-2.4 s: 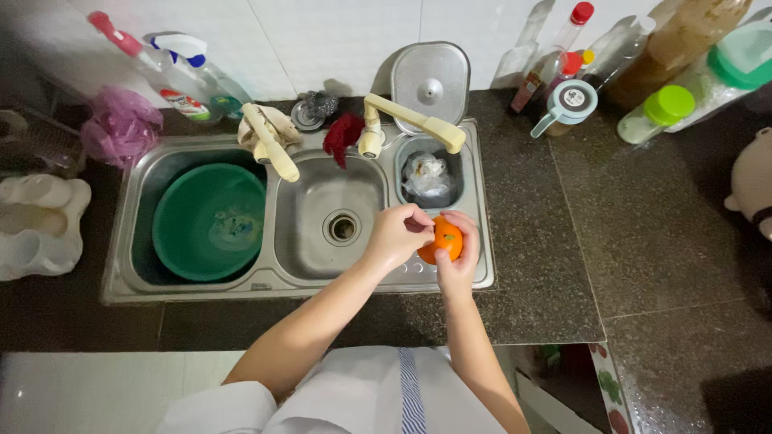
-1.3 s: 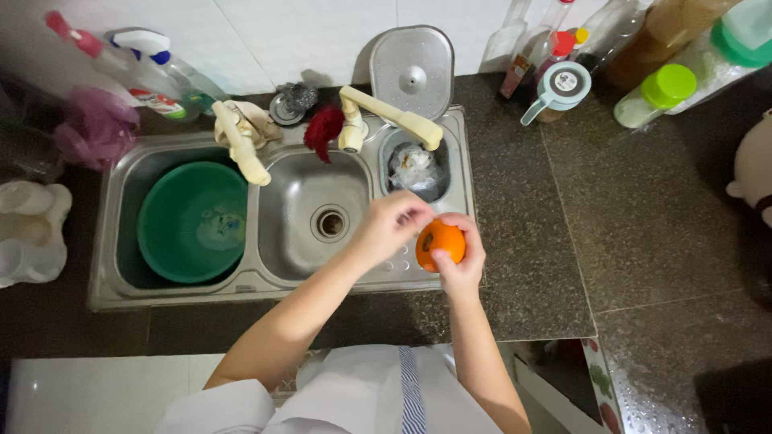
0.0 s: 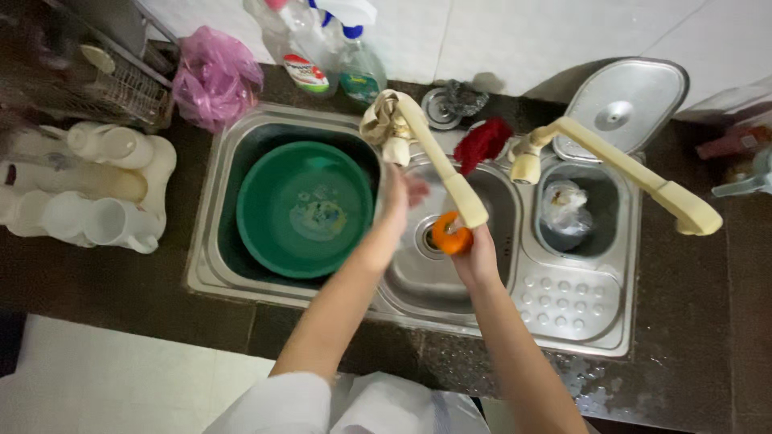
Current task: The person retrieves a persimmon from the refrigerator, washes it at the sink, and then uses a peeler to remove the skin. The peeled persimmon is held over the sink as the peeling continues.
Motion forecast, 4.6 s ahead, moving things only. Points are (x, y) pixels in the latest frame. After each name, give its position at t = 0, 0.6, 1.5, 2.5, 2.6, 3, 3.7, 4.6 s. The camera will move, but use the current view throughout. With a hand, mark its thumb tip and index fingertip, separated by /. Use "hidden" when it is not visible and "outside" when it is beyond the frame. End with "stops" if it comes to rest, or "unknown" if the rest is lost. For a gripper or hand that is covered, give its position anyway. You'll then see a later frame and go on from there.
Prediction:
orange persimmon: (451, 234) (442, 215) (464, 236) (453, 222) (450, 221) (423, 201) hidden (70, 178)
large round metal tray: (84, 18) (84, 18) (84, 18) (84, 18) (84, 18) (84, 18) (84, 18) outside
left hand: (393, 164)/(416, 174) (444, 213)/(438, 201) (459, 210)/(458, 204) (455, 190)/(471, 204) (451, 192)/(469, 203) (410, 170)/(432, 178) (416, 140)/(391, 131) (37, 137)/(74, 127)
right hand: (474, 219)/(461, 210) (444, 206)/(446, 205) (478, 215)/(471, 209) (472, 214)/(476, 208) (475, 212)/(481, 200) (476, 219)/(463, 220) (461, 230)/(448, 232) outside

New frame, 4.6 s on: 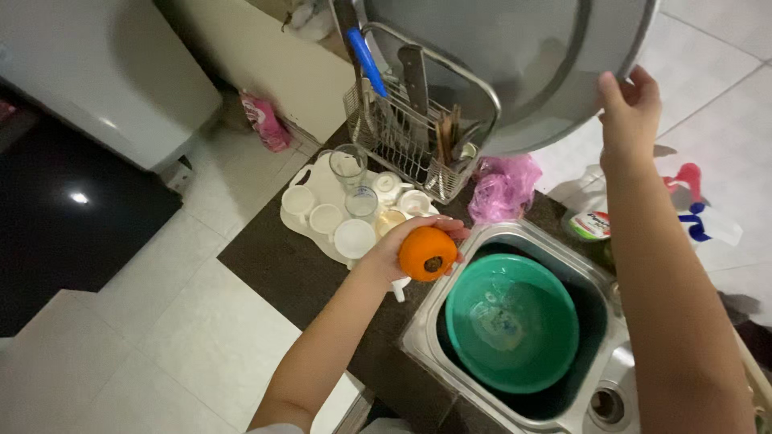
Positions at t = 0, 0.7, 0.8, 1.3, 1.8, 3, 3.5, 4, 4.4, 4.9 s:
orange persimmon: (427, 253) (406, 171) (435, 104) (453, 50) (448, 71) (391, 105) (259, 151) (252, 235) (353, 200) (539, 338)
blue-handled knife: (359, 48) (359, 48) (359, 48) (359, 48) (359, 48) (379, 54) (266, 98) (278, 210) (402, 197) (597, 368)
glass cutting board with red ring: hidden (397, 3) (397, 3) (438, 6) (436, 17) (454, 30) (471, 67) (550, 31) outside outside
large round metal tray: (519, 54) (615, 42) (639, 36) (721, 18) (640, 1) outside stops
left hand: (432, 218)/(459, 224) (423, 133)/(434, 140) (449, 59)/(448, 72) (481, 22)/(459, 25) (482, 36)/(457, 43) (386, 67)/(404, 62) (219, 116)/(250, 88) (229, 202)/(258, 190) (341, 163)/(381, 160) (553, 295)/(588, 316)
right hand: (604, 83)/(620, 74) outside unknown

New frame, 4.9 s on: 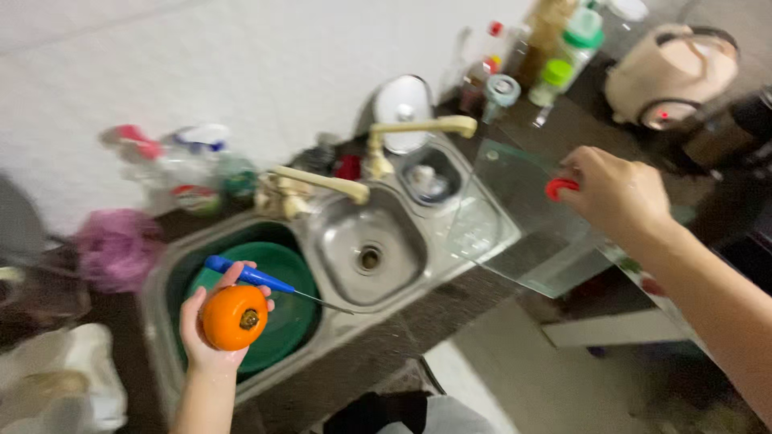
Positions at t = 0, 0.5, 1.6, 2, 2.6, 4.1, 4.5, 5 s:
orange persimmon: (234, 317) (357, 275) (528, 214) (572, 188) (614, 194) (561, 213) (529, 228) (501, 217)
blue-handled knife: (277, 285) (380, 257) (528, 207) (566, 178) (627, 189) (569, 182) (519, 200) (536, 192)
glass cutting board with red ring: (531, 219) (601, 208) (556, 231) (575, 212) stops
left hand: (199, 291)/(239, 268) (333, 246)/(365, 236) (501, 193)/(522, 183) (548, 170)/(569, 168) (597, 169)/(618, 180) (560, 193)/(556, 197) (521, 207)/(519, 213) (486, 204)/(491, 202)
right hand: (561, 196)/(573, 170) (635, 190)/(648, 174) (599, 196)/(610, 192) (620, 182)/(612, 199) (638, 167)/(610, 198) (587, 199)/(592, 191) (548, 215)/(549, 206) (545, 214)/(540, 206)

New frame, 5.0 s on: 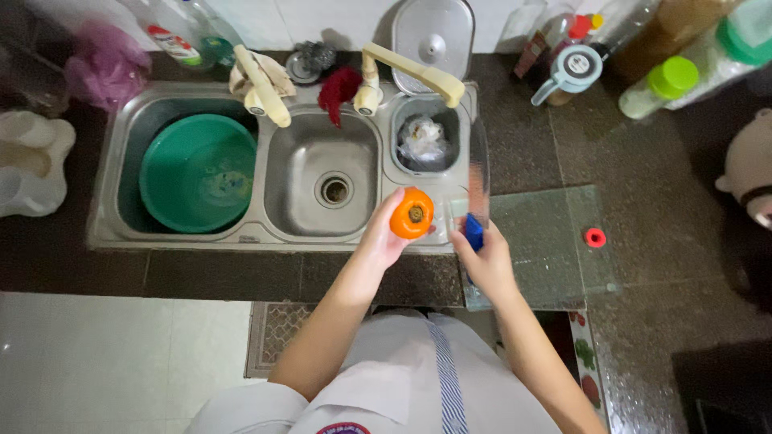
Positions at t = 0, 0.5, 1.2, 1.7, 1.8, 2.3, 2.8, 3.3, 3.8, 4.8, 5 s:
orange persimmon: (411, 213) (384, 183) (385, 185) (389, 188) (386, 190) (392, 185) (381, 181) (377, 176) (380, 165) (389, 164) (399, 166)
blue-handled knife: (475, 205) (456, 243) (444, 258) (443, 245) (439, 246) (439, 248) (427, 250) (419, 254) (419, 251) (434, 245) (431, 243)
left hand: (399, 192)/(415, 192) (363, 163)/(381, 155) (364, 169)/(382, 153) (365, 175)/(387, 159) (363, 166)/(384, 163) (377, 170)/(380, 161) (367, 172)/(362, 161) (374, 175)/(360, 159) (388, 175)/(369, 150) (395, 162)/(387, 143) (390, 154)/(394, 145)
right hand: (457, 236)/(462, 224) (476, 285)/(472, 248) (464, 291)/(448, 246) (467, 285)/(460, 240) (466, 285)/(458, 240) (450, 282)/(444, 234) (434, 274)/(430, 229) (422, 273)/(419, 229) (429, 266)/(419, 228) (441, 247)/(427, 218) (442, 254)/(431, 226)

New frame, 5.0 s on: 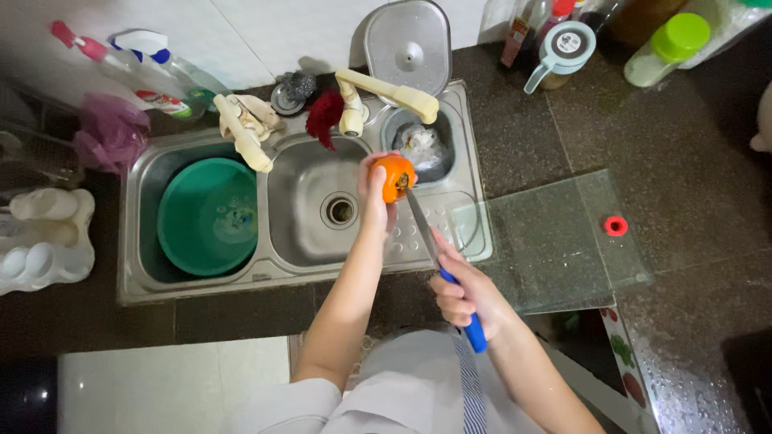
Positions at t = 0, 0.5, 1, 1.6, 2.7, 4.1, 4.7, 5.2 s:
orange persimmon: (393, 177) (429, 213) (432, 210) (413, 207) (388, 179) (378, 189) (338, 233) (307, 249)
blue-handled knife: (434, 251) (438, 181) (440, 165) (473, 142) (465, 202) (537, 224) (561, 242) (561, 242)
persimmon stem core: hidden hidden (435, 205) (444, 181) (392, 140) (392, 140) hidden hidden
left hand: (381, 167)/(386, 156) (427, 181)/(443, 191) (432, 176)/(448, 190) (407, 173)/(429, 193) (364, 155)/(394, 157) (354, 164)/(385, 162) (316, 213)/(343, 204) (287, 235)/(307, 225)
right hand: (447, 261)/(433, 233) (444, 221)/(457, 198) (446, 212)/(454, 197) (461, 191)/(459, 184) (481, 228)/(486, 248) (548, 254)/(558, 234) (509, 224)/(509, 222) (318, 281)/(305, 266)

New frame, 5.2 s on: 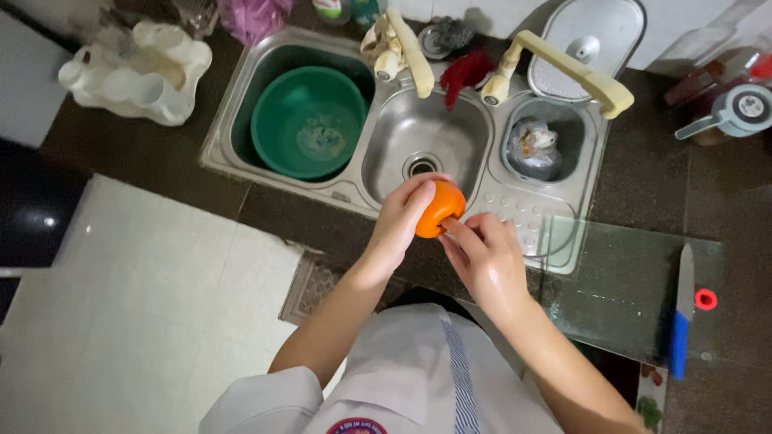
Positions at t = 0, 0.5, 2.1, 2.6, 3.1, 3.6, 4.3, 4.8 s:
orange persimmon: (439, 209) (410, 209) outside outside outside (36, 18) (209, 172) (287, 148)
metal peeler: hidden hidden outside outside outside (117, 28) (392, 75) (421, 146)
left hand: (430, 188)/(446, 185) (390, 185)/(412, 183) outside outside outside outside (202, 140)/(237, 144) (274, 125)/(297, 130)

